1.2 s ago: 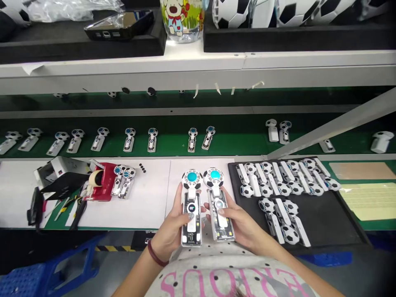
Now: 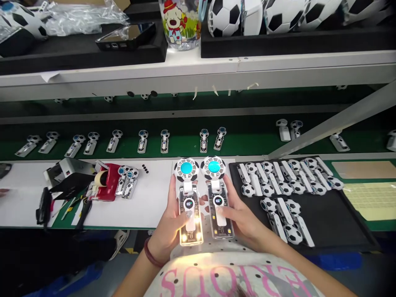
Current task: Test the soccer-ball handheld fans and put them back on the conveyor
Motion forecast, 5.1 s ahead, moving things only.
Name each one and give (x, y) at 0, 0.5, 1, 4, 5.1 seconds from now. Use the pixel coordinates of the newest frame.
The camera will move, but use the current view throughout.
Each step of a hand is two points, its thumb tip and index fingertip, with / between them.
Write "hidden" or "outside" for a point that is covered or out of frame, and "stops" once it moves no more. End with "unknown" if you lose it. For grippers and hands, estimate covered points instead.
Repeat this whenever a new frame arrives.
soccer-ball handheld fan: (189, 202) (187, 203) (186, 204) (197, 136) (197, 136)
soccer-ball handheld fan: (217, 198) (217, 199) (216, 200) hidden (282, 112)
soccer-ball handheld fan: (165, 141) (165, 141) (165, 141) (204, 145) (193, 192)
soccer-ball handheld fan: (220, 139) (220, 139) (220, 139) (235, 144) (220, 183)
left hand: (190, 205)/(174, 177) (190, 208)/(174, 178) (189, 213)/(174, 180) (205, 134)/(206, 135) (194, 191)/(182, 175)
right hand: (218, 204)/(221, 173) (216, 209)/(222, 174) (216, 209)/(224, 174) (232, 138)/(230, 140) (220, 182)/(219, 172)

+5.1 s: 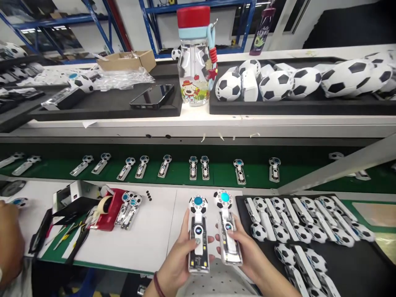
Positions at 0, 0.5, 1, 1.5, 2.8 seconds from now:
soccer-ball handheld fan: (199, 234) (194, 238) (192, 238) (193, 237) (191, 241)
soccer-ball handheld fan: (228, 227) (230, 229) (236, 235) (237, 235) (230, 241)
left hand: (200, 235)/(189, 211) (196, 240)/(178, 209) (195, 244)/(174, 209) (197, 242)/(175, 208) (192, 247)/(175, 210)
right hand: (228, 225)/(226, 211) (227, 235)/(227, 207) (229, 242)/(228, 210) (230, 244)/(229, 211) (227, 254)/(226, 213)

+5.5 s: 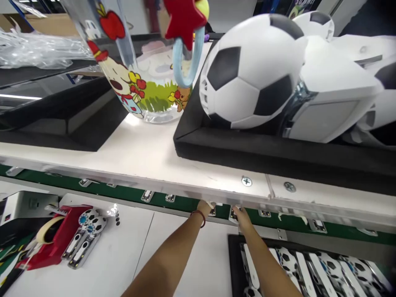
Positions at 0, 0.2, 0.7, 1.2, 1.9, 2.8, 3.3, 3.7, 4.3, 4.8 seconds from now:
soccer-ball handheld fan: hidden (211, 220) outside outside hidden hidden hidden hidden hidden hidden
soccer-ball handheld fan: (235, 214) (245, 234) outside outside outside outside outside hidden hidden outside
right hand: (234, 203)/(233, 201) (239, 236)/(237, 226) outside outside unknown

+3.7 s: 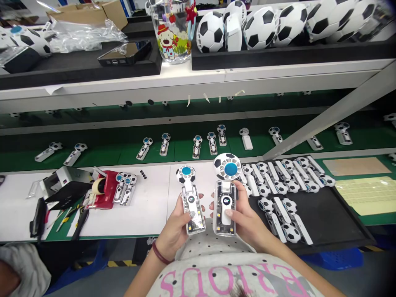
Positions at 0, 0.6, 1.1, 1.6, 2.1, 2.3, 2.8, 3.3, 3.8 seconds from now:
soccer-ball handheld fan: (190, 200) (188, 199) (185, 197) (140, 193) (135, 143) (192, 142) (212, 106) (210, 144) (210, 144)
soccer-ball handheld fan: (226, 195) (222, 194) (223, 192) (256, 172) (250, 107) (234, 146) (240, 129) (239, 132) (237, 142)
soccer-ball handheld fan: (197, 147) (197, 147) (197, 147) (197, 147) (197, 147) (197, 147) (197, 147) (227, 114) (188, 155)
soccer-ball handheld fan: (212, 144) (212, 144) (212, 144) (212, 144) (212, 144) (212, 144) (212, 144) (212, 144) (227, 122)
left hand: (196, 211)/(193, 192) (193, 213)/(194, 192) (193, 212)/(188, 189) (127, 198)/(148, 183) (154, 144)/(157, 147) (191, 155)/(190, 157) (215, 139)/(213, 139) (223, 147)/(222, 150) (184, 157)/(195, 166)
right hand: (225, 207)/(230, 180) (223, 210)/(227, 181) (224, 208)/(229, 180) (259, 187)/(242, 166) (256, 142)/(251, 144) (229, 156)/(231, 155) (238, 133)/(238, 132) (240, 136)/(240, 138) (248, 140)/(236, 146)

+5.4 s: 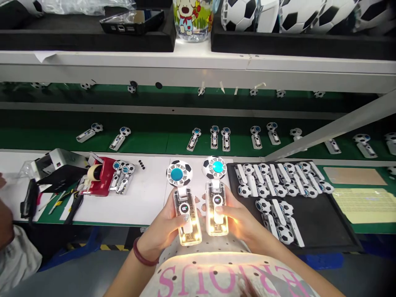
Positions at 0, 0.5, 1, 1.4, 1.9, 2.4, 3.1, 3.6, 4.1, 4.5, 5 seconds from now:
soccer-ball handheld fan: (184, 203) (182, 205) (181, 206) (183, 207) (183, 204) (176, 186) (176, 127) (211, 104) (219, 128) stops
soccer-ball handheld fan: (216, 196) (215, 199) (217, 199) (218, 200) (220, 198) (236, 193) (269, 146) (265, 137) (263, 131) (261, 128) (261, 128)
soccer-ball handheld fan: (194, 139) (194, 139) (194, 139) (194, 139) (194, 139) (194, 139) (194, 139) (194, 139) (252, 117) (247, 132) (222, 164)
soccer-ball handheld fan: (215, 137) (215, 137) (215, 137) (215, 137) (215, 137) (215, 137) (215, 137) (215, 137) (267, 110) (274, 137) (281, 177)
left hand: (190, 214)/(189, 189) (188, 216)/(184, 187) (188, 221)/(185, 188) (187, 217)/(182, 187) (189, 215)/(182, 186) (182, 208)/(183, 183) (173, 144)/(171, 146) (210, 130)/(207, 129) (240, 140)/(239, 141) (248, 143)/(241, 140) (226, 159)/(232, 151)
right hand: (215, 208)/(211, 183) (216, 212)/(212, 184) (217, 214)/(214, 183) (218, 217)/(215, 184) (221, 217)/(219, 183) (234, 216)/(228, 183) (262, 150)/(259, 148) unknown

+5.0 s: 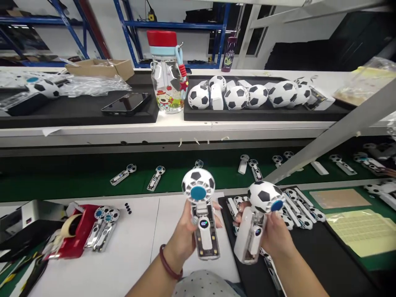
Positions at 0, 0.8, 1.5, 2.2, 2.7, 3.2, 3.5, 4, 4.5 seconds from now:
soccer-ball handheld fan: (202, 213) (173, 264) (180, 267) (176, 264) (177, 259) (176, 257) (175, 257) (172, 256) (172, 255)
soccer-ball handheld fan: (257, 221) (211, 243) (210, 252) (211, 251) (211, 255) (212, 257) (213, 257) (209, 262) (210, 262)
left hand: (199, 214)/(208, 200) (176, 262)/(176, 255) (185, 285)/(184, 249) (182, 274)/(181, 248) (183, 275)/(179, 240) (179, 275)/(174, 236) (175, 275)/(171, 237) (177, 275)/(170, 238) (174, 279)/(169, 237)
right hand: (272, 206)/(248, 200) (213, 242)/(212, 237) (211, 260)/(205, 233) (211, 260)/(207, 235) (214, 267)/(207, 236) (216, 265)/(209, 241) (217, 265)/(209, 237) (212, 278)/(205, 238) (213, 279)/(206, 241)

